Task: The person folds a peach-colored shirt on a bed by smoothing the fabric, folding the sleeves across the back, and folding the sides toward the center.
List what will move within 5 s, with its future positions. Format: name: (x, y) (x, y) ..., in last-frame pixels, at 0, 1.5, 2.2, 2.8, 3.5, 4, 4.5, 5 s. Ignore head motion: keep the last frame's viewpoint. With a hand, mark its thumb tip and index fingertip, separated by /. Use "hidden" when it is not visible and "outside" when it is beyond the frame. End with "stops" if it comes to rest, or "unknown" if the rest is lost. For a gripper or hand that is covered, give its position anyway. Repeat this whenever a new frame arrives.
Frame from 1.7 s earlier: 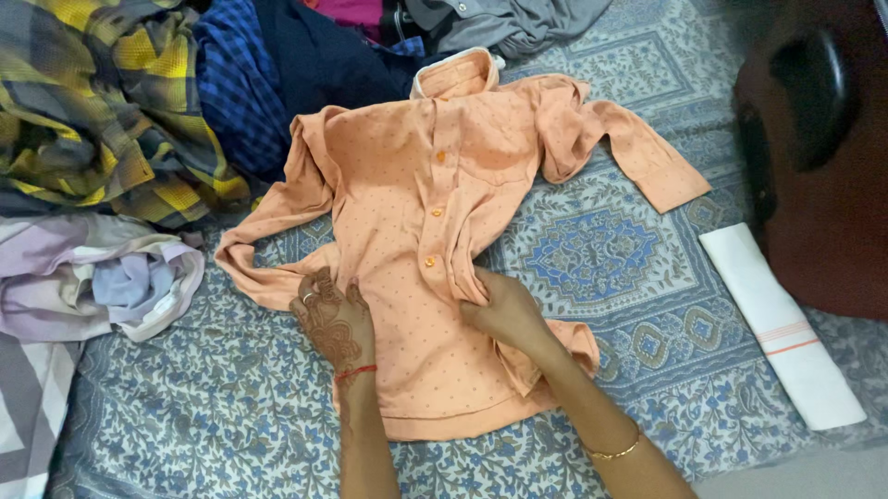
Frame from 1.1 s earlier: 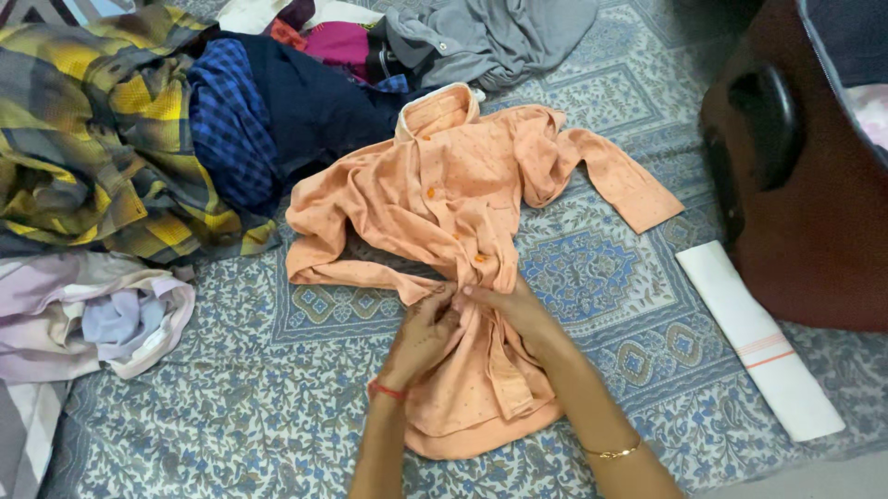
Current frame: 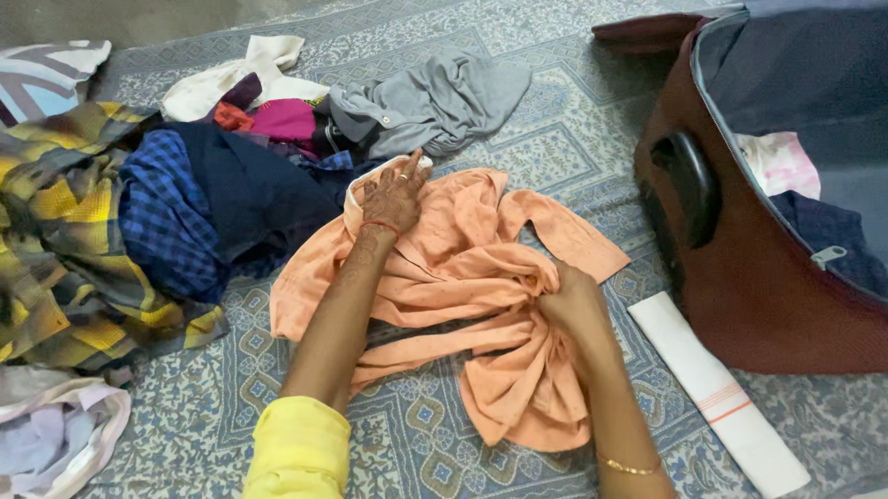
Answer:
peach dotted shirt: (458, 284) (294, 143) (369, 298) (369, 313) (365, 323) (374, 351) (394, 375) (405, 380)
left hand: (414, 201)/(427, 172) (25, 124)/outside (234, 432)/(188, 369) (251, 467)/(221, 403) outside/(359, 484) outside/(321, 482) outside/(345, 492) (344, 316)/(343, 301)
right hand: (538, 297)/(539, 273) (521, 142)/(517, 113) (556, 336)/(579, 343) (542, 473)/(501, 455) (507, 339)/(490, 291) (547, 359)/(535, 338) (620, 381)/(609, 372) (553, 278)/(550, 269)

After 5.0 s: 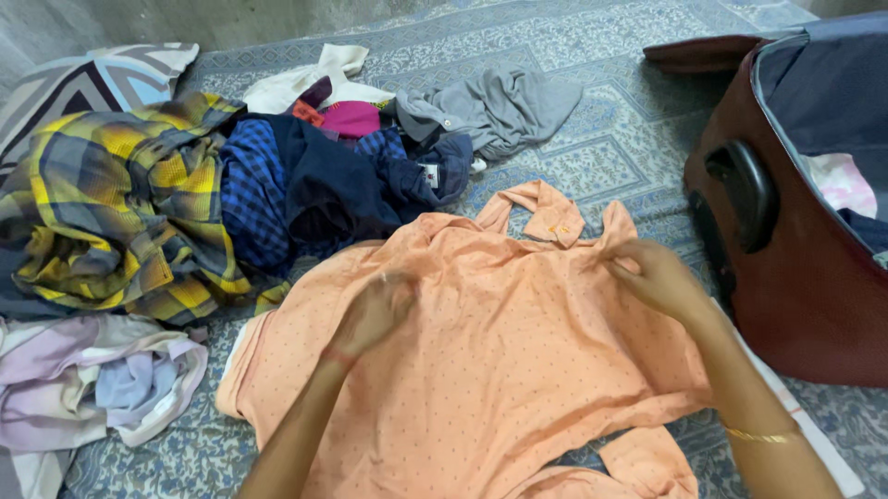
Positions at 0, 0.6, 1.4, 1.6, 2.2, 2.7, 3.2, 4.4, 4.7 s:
peach dotted shirt: (465, 353) (476, 343) (467, 337) (462, 339) (467, 328) (464, 327) (471, 334) (465, 325) (459, 328)
left hand: (411, 291)/(409, 279) (484, 215)/(477, 190) (313, 149)/(284, 130) (430, 214)/(418, 175) (390, 214)/(392, 208) (407, 219)/(406, 196) (515, 274)/(504, 240) (603, 309)/(596, 264) (582, 318)/(576, 267)
right hand: (611, 269)/(606, 261) (591, 251)/(597, 241) (574, 241)/(576, 236) (564, 234)/(563, 228) (594, 215)/(599, 211) (575, 186)/(581, 171) (582, 251)/(609, 223) (659, 250)/(664, 243) (647, 285)/(653, 278)

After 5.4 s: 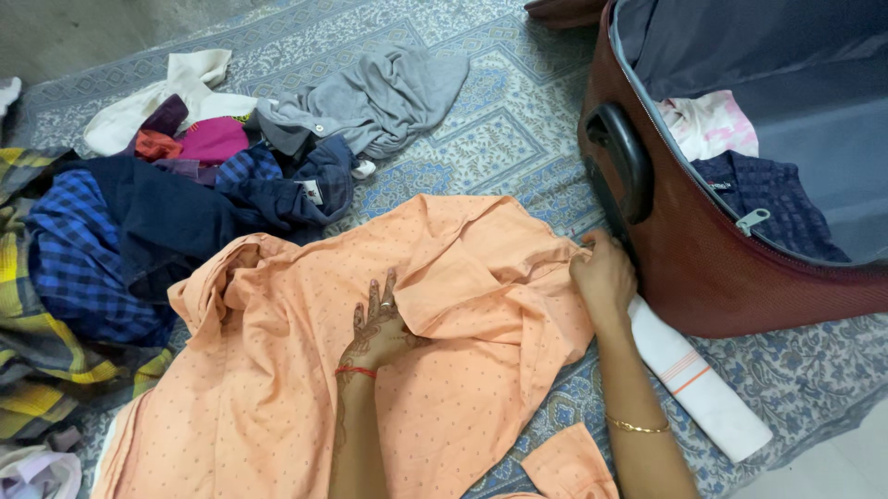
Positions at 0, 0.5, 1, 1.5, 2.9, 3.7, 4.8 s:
peach dotted shirt: (368, 360) (363, 361) (364, 356) (363, 358) (382, 335) (376, 362) (379, 365)
left hand: (432, 346)/(416, 292) (399, 281)/(388, 261) (470, 243)/(456, 208) (461, 221)/(457, 212) (466, 147)/(469, 144) (475, 272)/(463, 232) (329, 280)/(309, 252)
right hand: (579, 251)/(586, 240) (553, 247)/(573, 246) (564, 241)/(579, 232) (534, 293)/(536, 282) (637, 335)/(646, 341) (517, 314)/(546, 266) (517, 343)/(541, 288)

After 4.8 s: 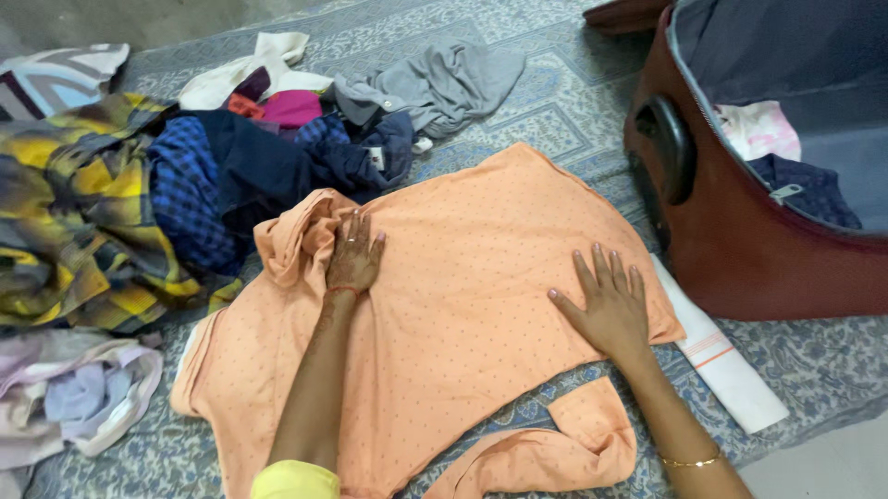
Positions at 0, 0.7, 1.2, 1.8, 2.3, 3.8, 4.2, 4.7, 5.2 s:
peach dotted shirt: (423, 312) (419, 330) (421, 324) (418, 326) (409, 318) (414, 317) (390, 324) (391, 318) (398, 319)
left hand: (382, 237)/(366, 212) (290, 274)/(245, 257) (245, 275)/(238, 258) (268, 296)/(245, 275) (304, 343)/(291, 309) (287, 402)/(300, 400) (262, 403)/(229, 384) (397, 475)/(395, 435) (399, 478)/(393, 436)
right hand: (552, 297)/(578, 251) (470, 289)/(468, 257) (348, 253)/(343, 235) (334, 278)/(337, 240) (390, 334)/(384, 291) (347, 354)/(339, 331) (438, 452)/(434, 421) (497, 405)/(484, 386) (626, 335)/(597, 309)

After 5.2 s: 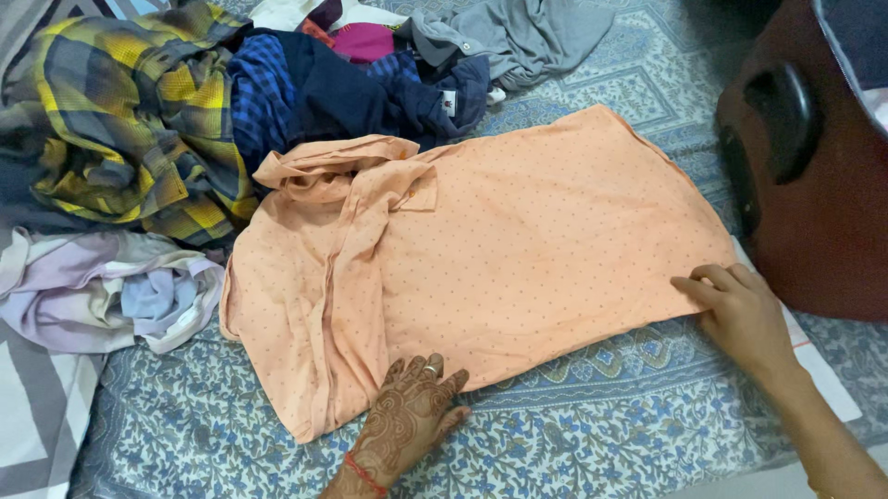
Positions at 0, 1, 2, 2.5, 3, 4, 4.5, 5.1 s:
peach dotted shirt: (472, 263) (459, 269) (463, 269) (464, 271) (460, 245) (456, 225) stops
left hand: (465, 411)/(460, 372) (469, 416)/(456, 396) (450, 421)/(460, 395) (448, 409)/(442, 387) (442, 296)/(421, 290) (438, 238)/(425, 220) (479, 316)/(491, 256) (441, 324)/(481, 284)
right hand: (703, 311)/(677, 281) (735, 303)/(743, 292) (764, 330)/(756, 307) (770, 314)/(757, 291) (722, 229)/(728, 226) (672, 195)/(683, 190) (630, 285)/(601, 231) (682, 271)/(637, 223)

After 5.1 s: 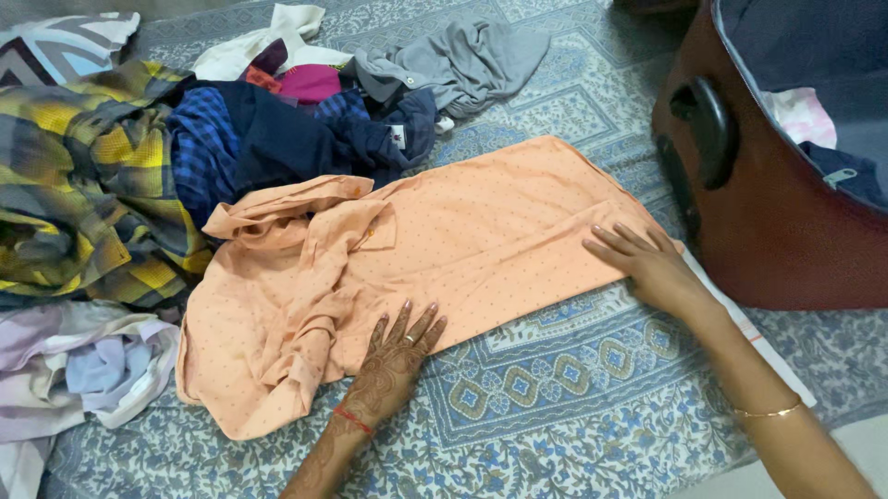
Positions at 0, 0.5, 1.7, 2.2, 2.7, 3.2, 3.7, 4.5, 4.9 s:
left hand: (408, 362)/(443, 317) (486, 317)/(483, 274) (489, 321)/(485, 278) (489, 322)/(484, 278) (430, 317)/(430, 299) (333, 315)/(324, 298) (286, 309)/(282, 303) (249, 309)/(279, 306) (230, 327)/(266, 334)
right hand: (634, 281)/(585, 240) (504, 295)/(492, 259) (536, 243)/(574, 215) (533, 242)/(576, 212) (537, 244)/(578, 214) (395, 269)/(384, 263) (327, 305)/(316, 300) (320, 322)/(285, 321) (288, 281)/(285, 275)

